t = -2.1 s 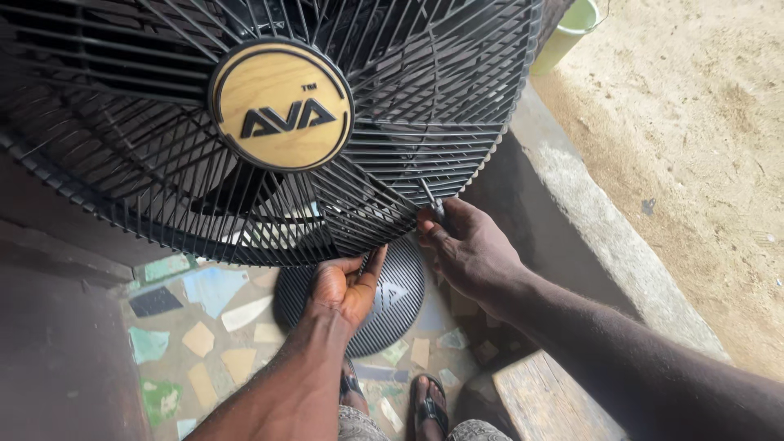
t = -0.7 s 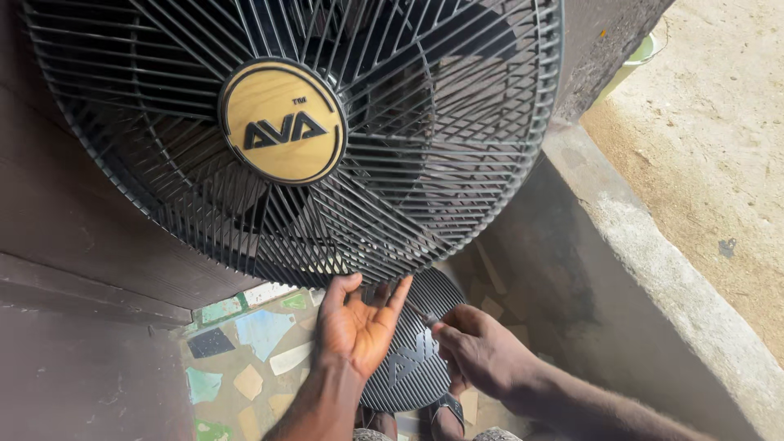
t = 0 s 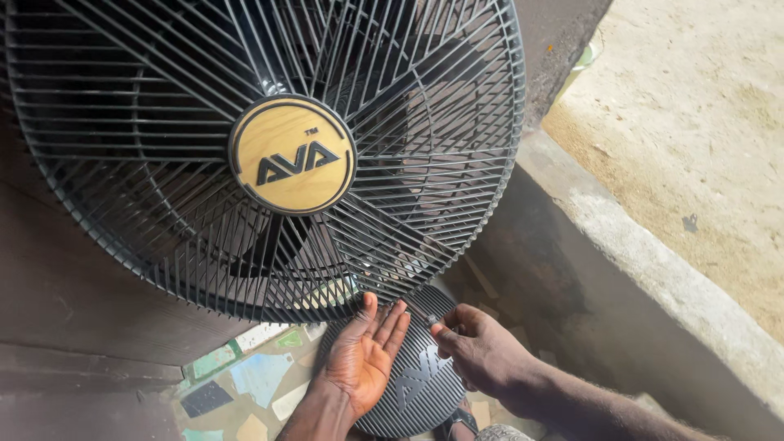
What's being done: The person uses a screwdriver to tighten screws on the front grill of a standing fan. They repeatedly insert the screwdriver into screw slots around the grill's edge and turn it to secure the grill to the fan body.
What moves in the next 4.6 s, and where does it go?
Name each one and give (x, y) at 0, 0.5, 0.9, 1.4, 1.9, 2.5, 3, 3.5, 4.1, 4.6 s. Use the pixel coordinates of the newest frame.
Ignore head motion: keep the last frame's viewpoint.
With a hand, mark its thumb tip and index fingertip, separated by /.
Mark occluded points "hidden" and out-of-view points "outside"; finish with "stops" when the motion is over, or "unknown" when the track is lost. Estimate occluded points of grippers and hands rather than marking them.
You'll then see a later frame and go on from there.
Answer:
dark-handled screwdriver: (439, 326) (427, 343) (421, 347) (420, 337) (430, 347) (437, 348) (442, 350) (444, 351) (442, 347) (440, 344)
left hand: (369, 302)/(382, 297) (366, 301)/(382, 293) (368, 304)/(383, 299) (385, 310)/(397, 308) (396, 312)/(398, 309) (397, 315)/(399, 305) (398, 305)/(401, 300) (402, 311)/(411, 311) stops
right hand: (434, 326)/(438, 336) (424, 353)/(425, 353) (418, 364)/(422, 362) (419, 351)/(423, 353) (431, 362)/(430, 359) (433, 358)/(437, 358) (434, 361)/(437, 361) (437, 361)/(440, 363) (435, 356)/(436, 359) (430, 353)/(434, 354)

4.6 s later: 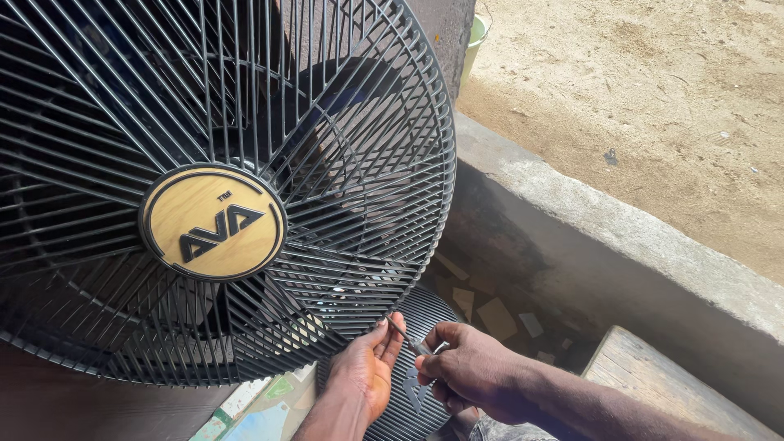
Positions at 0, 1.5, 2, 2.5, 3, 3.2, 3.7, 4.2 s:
right hand: (416, 362)/(420, 361) (415, 358)/(422, 352) (416, 357)/(423, 350) (413, 356)/(424, 354) (414, 357)/(425, 357) (416, 359)/(426, 355) (413, 348)/(416, 354) (410, 348)/(405, 354)

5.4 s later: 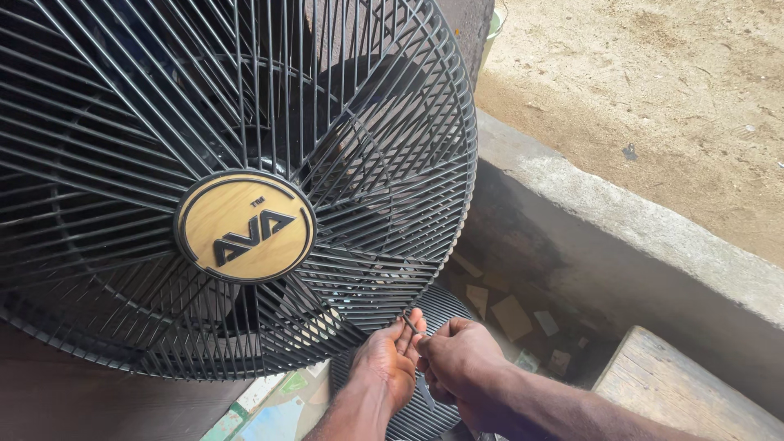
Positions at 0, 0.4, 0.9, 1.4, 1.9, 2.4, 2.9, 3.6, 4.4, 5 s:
right hand: (419, 339)/(428, 346) (426, 347)/(439, 350) (425, 343)/(429, 350) (428, 340)/(434, 345) (427, 346)/(432, 340) (424, 331)/(415, 342) (422, 328)/(418, 333) (427, 336)/(426, 343) (429, 330)/(430, 345) (430, 318)/(432, 346)

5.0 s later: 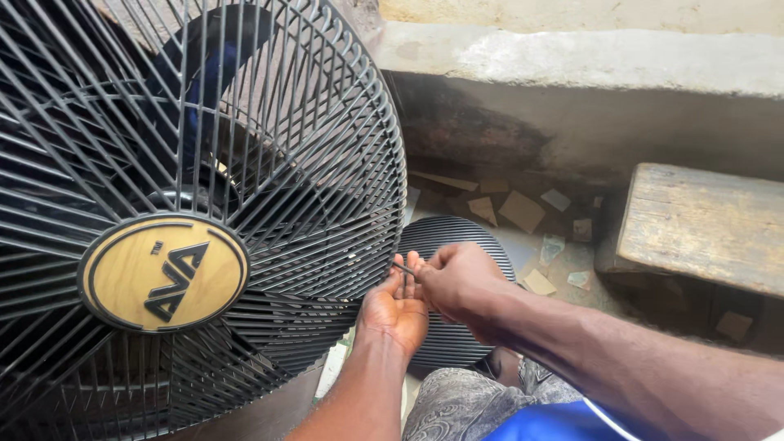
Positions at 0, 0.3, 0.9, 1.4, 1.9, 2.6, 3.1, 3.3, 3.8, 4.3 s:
right hand: (413, 263)/(424, 288) (420, 275)/(424, 261) (412, 291)/(417, 272) (414, 275)/(422, 270) (431, 265)/(424, 269) (421, 275)/(426, 285) (421, 271)/(420, 281) (415, 275)/(413, 266) (414, 271)/(418, 285) (424, 272)/(418, 286)

